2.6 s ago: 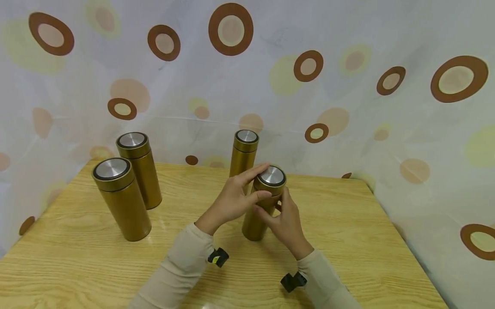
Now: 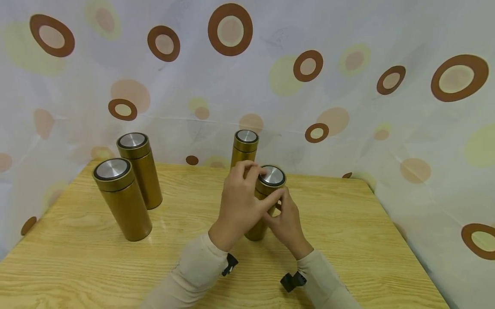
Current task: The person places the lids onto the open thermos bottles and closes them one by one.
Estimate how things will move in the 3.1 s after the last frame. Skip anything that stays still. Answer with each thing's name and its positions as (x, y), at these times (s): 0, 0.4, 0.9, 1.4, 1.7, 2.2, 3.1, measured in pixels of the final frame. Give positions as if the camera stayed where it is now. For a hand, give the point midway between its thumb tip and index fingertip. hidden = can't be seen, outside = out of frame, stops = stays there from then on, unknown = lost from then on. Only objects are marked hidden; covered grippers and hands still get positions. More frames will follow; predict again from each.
gold thermos lid with silver top: (271, 179) (271, 179) (271, 179) (271, 179) (270, 179) (270, 179) (253, 171)
gold thermos bottle: (260, 215) (260, 215) (260, 215) (260, 215) (260, 215) (259, 215) (245, 205)
left hand: (279, 181) (279, 182) (278, 183) (281, 182) (279, 182) (278, 183) (222, 202)
right hand: (269, 196) (269, 193) (269, 193) (270, 193) (268, 192) (267, 192) (250, 185)

